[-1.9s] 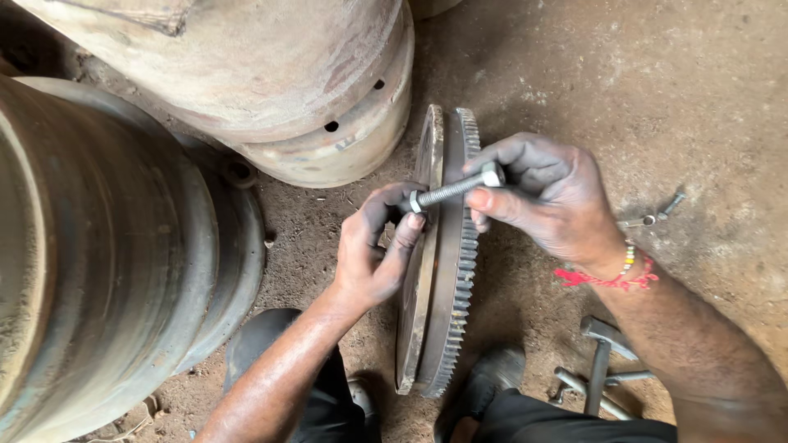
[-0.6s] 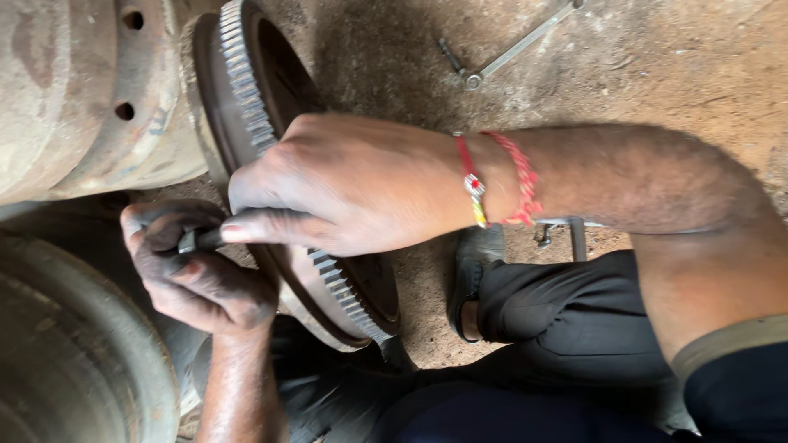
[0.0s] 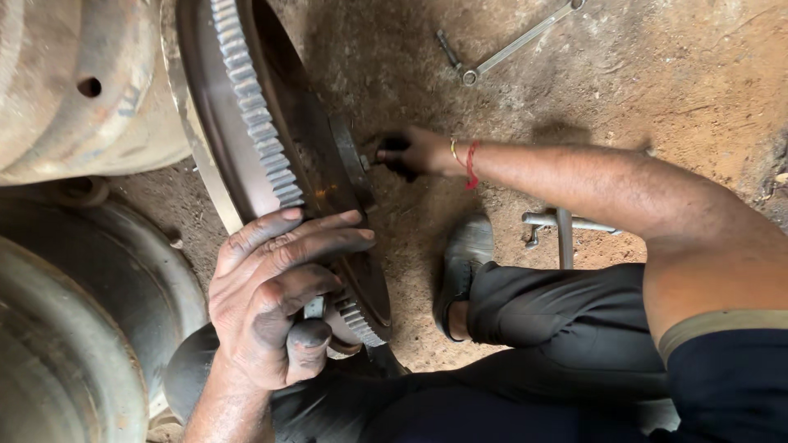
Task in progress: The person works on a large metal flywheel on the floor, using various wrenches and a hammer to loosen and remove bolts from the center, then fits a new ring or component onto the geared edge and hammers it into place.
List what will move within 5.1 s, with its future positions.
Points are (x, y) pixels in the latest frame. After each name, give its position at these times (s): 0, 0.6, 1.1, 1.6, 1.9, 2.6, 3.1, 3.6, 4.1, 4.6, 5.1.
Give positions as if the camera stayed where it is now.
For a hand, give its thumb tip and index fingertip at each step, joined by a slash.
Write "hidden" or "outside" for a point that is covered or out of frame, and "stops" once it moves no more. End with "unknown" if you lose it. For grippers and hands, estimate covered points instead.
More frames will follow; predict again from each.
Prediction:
large toothed metal flywheel: (286, 166) (285, 166) (289, 166) (316, 159) (342, 158) (400, 114) (372, 137) (387, 131) (393, 131) (387, 121) (366, 148)
steel hex nut: (314, 308) (305, 307) (315, 314) (327, 318) (176, 299) (348, 157) (347, 160) (346, 162) (345, 165) (339, 163) hidden
left hand: (320, 326)/(328, 281) (304, 322)/(319, 281) (319, 334)/(331, 288) (332, 334)/(342, 287) (108, 321)/(207, 259) (339, 171)/(324, 155) (325, 172)/(323, 147) (335, 176)/(336, 165) (343, 165)/(335, 168) (339, 168)/(329, 167) (335, 179)/(331, 163)
right hand: (378, 155)/(380, 161) (379, 140)/(378, 144) (378, 117)/(366, 116) (346, 88)/(308, 120) (335, 114)/(310, 145) (382, 102)/(357, 121) (390, 119)/(366, 129) (378, 122)/(357, 131) (388, 161)/(374, 167) (398, 157)/(385, 160) (388, 148)/(384, 146)

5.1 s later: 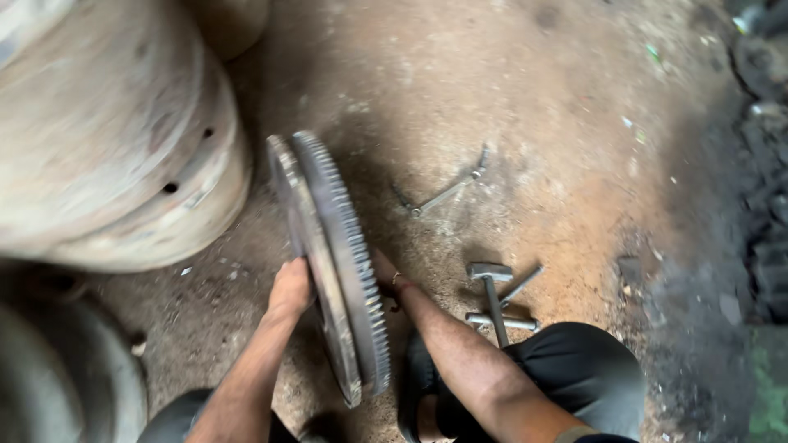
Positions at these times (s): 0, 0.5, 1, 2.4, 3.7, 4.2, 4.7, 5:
large toothed metal flywheel: (330, 265) (321, 268) (332, 259) (332, 278) (307, 281) (320, 281) (328, 276) (337, 276)
left hand: (307, 283)/(306, 269) (319, 279)/(314, 275) (305, 282)/(302, 271) (310, 292)/(308, 280) (298, 281)/(305, 282) (320, 291)/(313, 287) (311, 294)/(309, 284) (310, 295)/(310, 281)

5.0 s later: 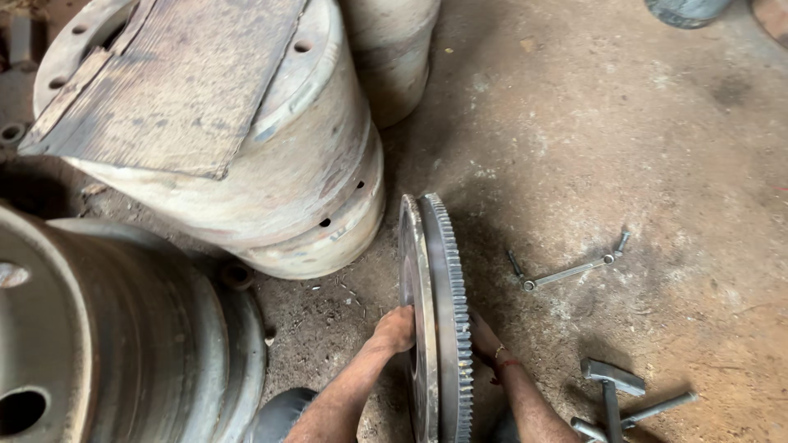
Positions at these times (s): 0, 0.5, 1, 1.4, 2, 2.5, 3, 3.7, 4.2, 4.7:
large toothed metal flywheel: (436, 320) (436, 328) (440, 323) (442, 320) (423, 314) (419, 309) (412, 310) (435, 309) stops
left hand: (408, 330)/(411, 318) (407, 333)/(412, 321) (410, 332)/(411, 323) (408, 332)/(409, 320) (423, 328)/(417, 323) (426, 328)/(421, 314) (424, 328)/(425, 312) (412, 326)/(414, 316) stops

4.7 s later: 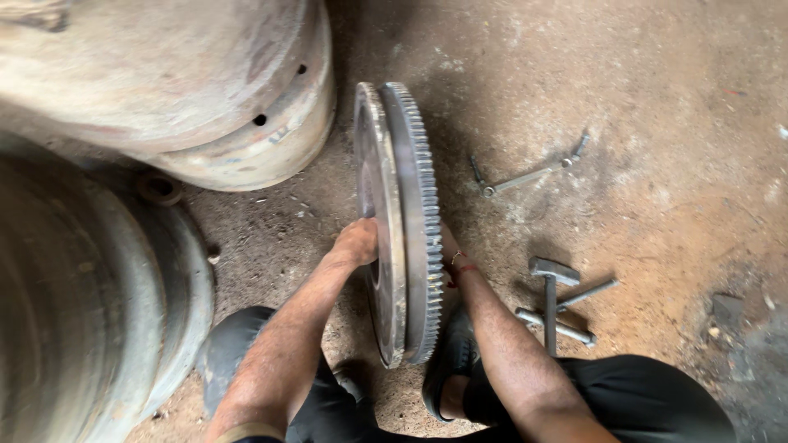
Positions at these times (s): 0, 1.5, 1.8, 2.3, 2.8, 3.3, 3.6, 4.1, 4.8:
large toothed metal flywheel: (399, 224) (395, 226) (386, 230) (380, 222) (379, 214) (380, 215) (383, 216) (383, 220) (392, 221)
left hand: (374, 240)/(381, 233) (385, 236)/(380, 238) (393, 245)/(387, 233) (382, 232)/(377, 229) (378, 220)/(375, 226) (381, 223)/(377, 228) (384, 232)/(380, 233) (391, 237)/(385, 229) (379, 227)/(375, 234)

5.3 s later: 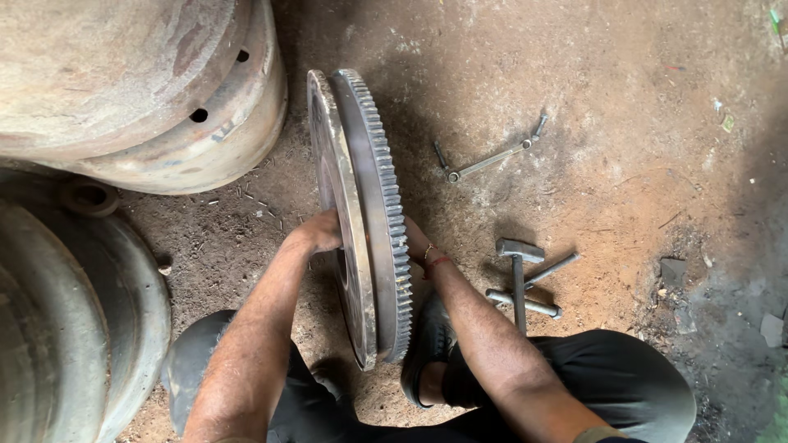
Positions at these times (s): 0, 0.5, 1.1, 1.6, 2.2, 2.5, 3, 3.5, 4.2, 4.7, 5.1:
large toothed metal flywheel: (359, 218) (357, 210) (337, 200) (319, 191) (355, 200) (326, 197) (336, 192) (330, 206) (326, 222) (330, 214) (299, 210)
small metal sledgehammer: (518, 271) (518, 271) (518, 271) (518, 271) (554, 269) (552, 240) (574, 236) stops
offset ring wrench: (537, 278) (537, 278) (537, 278) (537, 278) (537, 278) (537, 278) (537, 278) (537, 278) (537, 278) (553, 272) (516, 254)
thick tubular socket wrench: (523, 303) (523, 303) (523, 303) (523, 303) (523, 303) (523, 303) (523, 303) (523, 287) (536, 290) (549, 287) (549, 287)
left hand: (354, 243)/(341, 209) (341, 233)/(338, 229) (327, 212)/(324, 215) (321, 214)/(320, 217) (310, 226)/(308, 228) (314, 237)/(312, 238) (315, 238)/(312, 237) (337, 230)/(332, 229) (322, 239)/(319, 237) (318, 245)/(314, 242) (326, 242)/(322, 237)
right hand: (384, 227)/(376, 221) (390, 214)/(379, 212) (446, 189)/(457, 188) (496, 300)/(496, 288) (537, 306)/(563, 302) (561, 280)/(565, 271) (535, 293)/(530, 283) (524, 291)/(521, 286) (515, 322)/(501, 305) (523, 299)/(515, 287) (517, 273)/(513, 263)

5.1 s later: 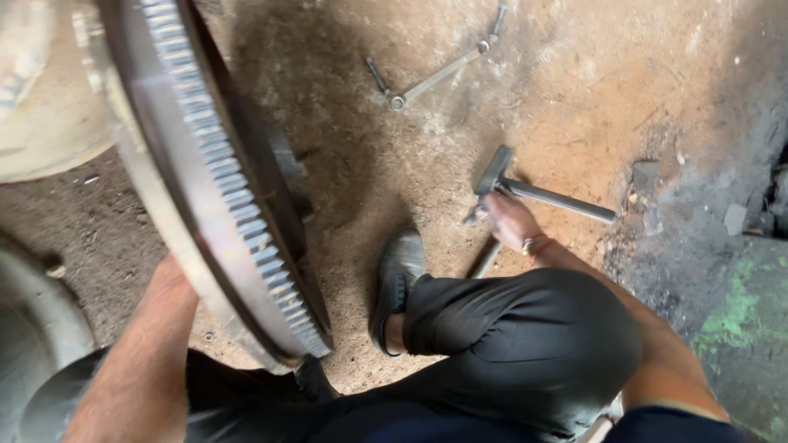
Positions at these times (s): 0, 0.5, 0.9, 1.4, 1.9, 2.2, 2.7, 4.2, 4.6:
large toothed metal flywheel: (209, 185) (206, 206) (206, 206) (178, 282) (186, 254) (194, 248) (208, 239) (186, 241) (198, 237)
offset ring wrench: (489, 204) (654, 164) outside outside (176, 359) (158, 352) (184, 335) (135, 328) (145, 323)
left hand: (265, 212)/(261, 204) (181, 162)/(178, 156) unknown
right hand: (493, 222)/(488, 211) (595, 153)/(577, 140) unknown

